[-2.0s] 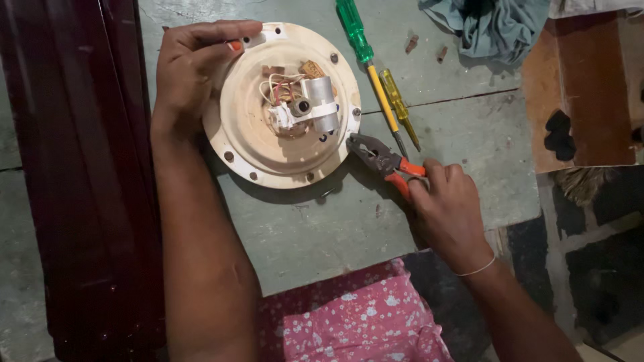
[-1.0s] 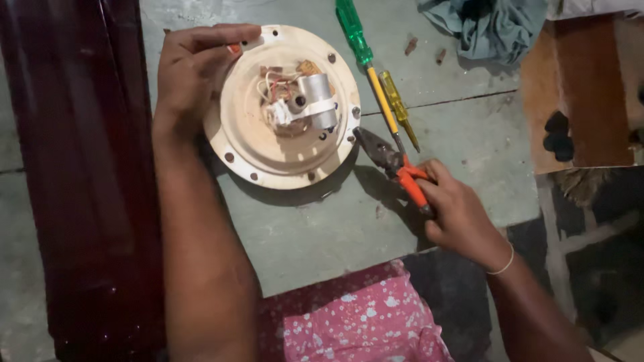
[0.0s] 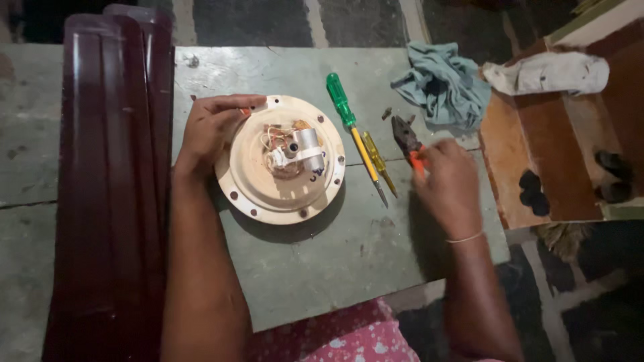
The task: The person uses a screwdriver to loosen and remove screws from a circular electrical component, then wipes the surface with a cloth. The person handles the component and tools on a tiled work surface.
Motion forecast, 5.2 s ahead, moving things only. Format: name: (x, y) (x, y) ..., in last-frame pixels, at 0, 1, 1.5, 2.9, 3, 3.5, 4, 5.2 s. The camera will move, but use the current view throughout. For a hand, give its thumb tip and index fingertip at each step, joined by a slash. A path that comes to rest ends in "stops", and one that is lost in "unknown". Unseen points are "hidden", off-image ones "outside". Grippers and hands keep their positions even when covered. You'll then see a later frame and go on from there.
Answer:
short rusty bolt: (337, 181) (339, 174) (339, 177) (341, 179) (340, 177) (339, 177) (341, 177) (341, 150)
right hand: (417, 168)/(421, 157) (346, 181)/(338, 168) (349, 177)/(339, 168) (348, 178)/(340, 171) (346, 179)/(339, 169) (349, 180)/(340, 171) (346, 177)/(341, 165) (347, 155)/(342, 144)

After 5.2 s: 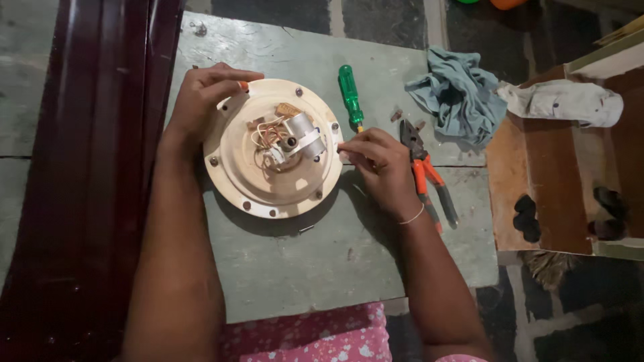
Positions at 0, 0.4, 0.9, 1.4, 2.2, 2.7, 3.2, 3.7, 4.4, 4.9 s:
left hand: (237, 90)/(257, 77) (239, 90)/(257, 78) (238, 89)/(256, 76) (238, 89)/(256, 75) (237, 88)/(256, 77) (236, 89)/(256, 77) (237, 89)/(257, 75) (237, 88)/(257, 75) (228, 74)/(242, 57) (227, 73)/(241, 55)
right hand: (346, 155)/(342, 143) (345, 147)/(344, 141) (346, 153)/(341, 144) (340, 152)/(343, 142) (343, 152)/(343, 144) (343, 152)/(345, 143) (347, 153)/(342, 139) (371, 132)/(370, 127) (377, 133)/(385, 124) (359, 133)/(367, 130)

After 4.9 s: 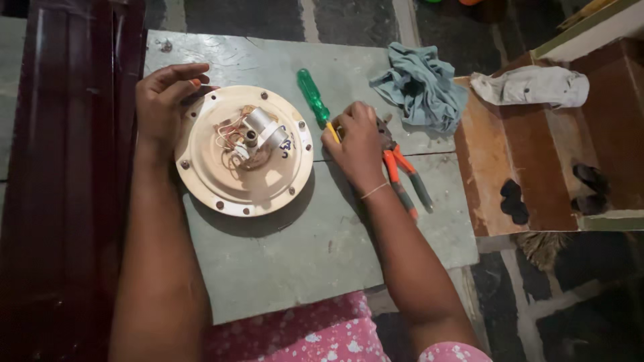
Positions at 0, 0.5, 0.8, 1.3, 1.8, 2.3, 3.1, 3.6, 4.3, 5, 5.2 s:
round cream ceiling fan motor: (245, 151) (242, 151) (238, 147) (235, 147) (235, 147) (233, 147) (232, 145) (232, 146) (233, 147) (242, 149) (245, 148)
green-handled screwdriver: (327, 123) (405, 135) (405, 180) (320, 235) (324, 232) (328, 229) (322, 228) (324, 220) (315, 226) (348, 197) (381, 178)
left hand: (193, 85)/(205, 67) (206, 95)/(216, 74) (198, 101)/(222, 80) (192, 100)/(215, 82) (192, 102)/(215, 81) (186, 101)/(211, 82) (185, 105)/(211, 82) (183, 105)/(211, 83) (184, 105)/(212, 83) (192, 108)/(216, 88) (205, 94)/(213, 69)
right hand: (327, 129)/(334, 125) (394, 127)/(384, 129) (380, 166)/(389, 161) (294, 209)/(312, 204) (293, 201)/(308, 192) (300, 198)/(311, 189) (289, 204)/(307, 191) (294, 191)/(313, 183) (281, 205)/(299, 188) (326, 165)/(337, 158) (361, 134)/(374, 133)

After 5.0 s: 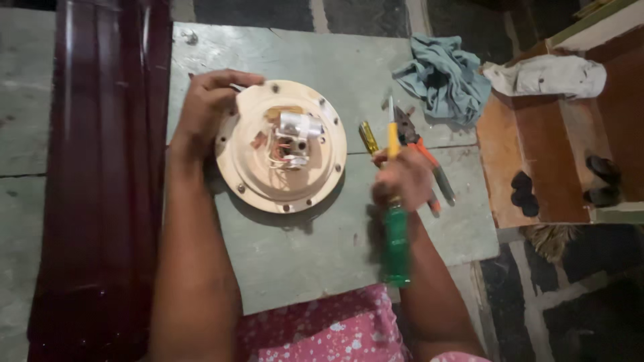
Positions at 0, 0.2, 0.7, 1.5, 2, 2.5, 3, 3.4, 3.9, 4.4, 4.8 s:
round cream ceiling fan motor: (281, 146) (284, 145) (282, 145) (287, 127) stops
green-handled screwdriver: (394, 196) (426, 177) (453, 138) (456, 79) (455, 75) (443, 77) (427, 84) (426, 78) (422, 72) (460, 69) (452, 65)
left hand: (233, 104)/(256, 84) (247, 90)/(254, 64) (252, 92)/(261, 76) (255, 71)/(258, 49) (252, 77)/(259, 55) (254, 79)/(261, 57) (254, 75)/(261, 58) (254, 75)/(262, 61) stops
right hand: (371, 163)/(382, 157) (407, 133)/(418, 131) (457, 120)/(435, 123) (418, 73)/(423, 72) (421, 81)/(430, 58) (413, 84)/(419, 60) (407, 87)/(409, 88) (400, 86)/(406, 81) (394, 89)/(409, 68) (429, 79)/(434, 69) (401, 90)/(440, 58)

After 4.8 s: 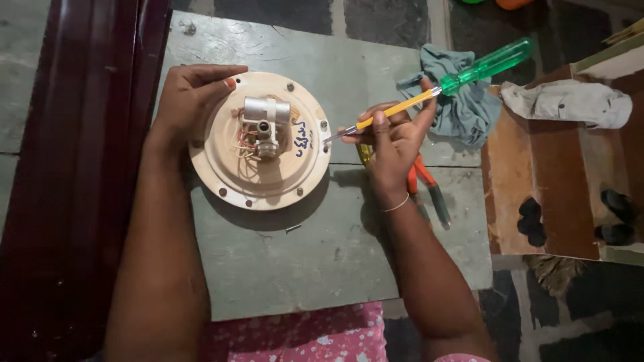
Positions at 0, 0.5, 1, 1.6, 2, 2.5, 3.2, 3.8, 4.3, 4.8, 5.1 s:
green-handled screwdriver: (437, 89) (420, 85) (404, 94) (399, 101) (451, 83) (375, 114) (397, 107) (485, 87) (481, 86) (439, 97) (462, 90)
long thin screw: (324, 125) (324, 125) (324, 125) (324, 125) (324, 125) (324, 125) (352, 151) (451, 111) (449, 111) hidden hidden
left hand: (233, 81)/(243, 70) (233, 83)/(244, 69) (235, 88)/(244, 72) (237, 90)/(246, 74) (237, 87)/(244, 73) (234, 86)/(241, 72) (235, 87)/(243, 72) (237, 84)/(246, 65) (238, 85)/(245, 67) (237, 88)/(249, 67) (244, 87)/(261, 63)
right hand: (380, 111)/(427, 80) (376, 107)/(414, 79) (370, 111)/(394, 88) (370, 117)/(386, 98) (398, 108)/(436, 83) (341, 150)/(359, 126) (360, 138)/(388, 120) (437, 98)/(472, 96) (431, 97)/(464, 93) (431, 105)/(450, 101) (452, 91)/(466, 94)

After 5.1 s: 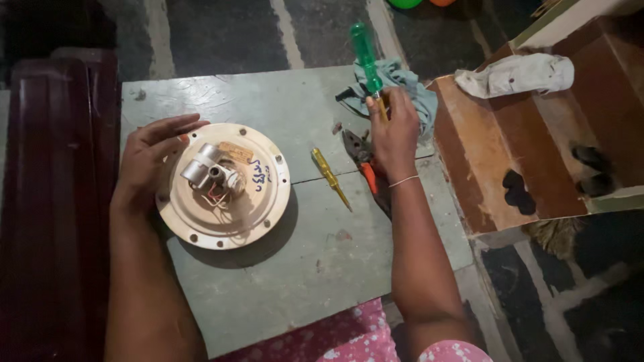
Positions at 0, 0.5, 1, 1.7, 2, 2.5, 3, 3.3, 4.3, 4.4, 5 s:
round cream ceiling fan motor: (223, 186) (224, 183) (220, 186) (219, 185) (218, 184) (214, 164) stops
green-handled screwdriver: (377, 96) (341, 134) (339, 134) (322, 138) (315, 131) (285, 164) (281, 163) (280, 162) (283, 167) (281, 166) (287, 159)
left hand: (185, 142)/(196, 118) (162, 141)/(174, 113) (171, 142)/(182, 118) (185, 142)/(194, 125) (177, 142)/(171, 106) (161, 131)/(156, 102) (164, 130)/(168, 110) stops
right hand: (368, 99)/(382, 97) (335, 135)/(336, 135) (334, 136)/(333, 135) (302, 147)/(319, 134) (296, 147)/(308, 144) (275, 180)/(282, 170) (272, 176)/(279, 171) (272, 176)/(276, 171) (273, 176)/(277, 170) (273, 176)/(277, 169) (277, 169)/(282, 161)

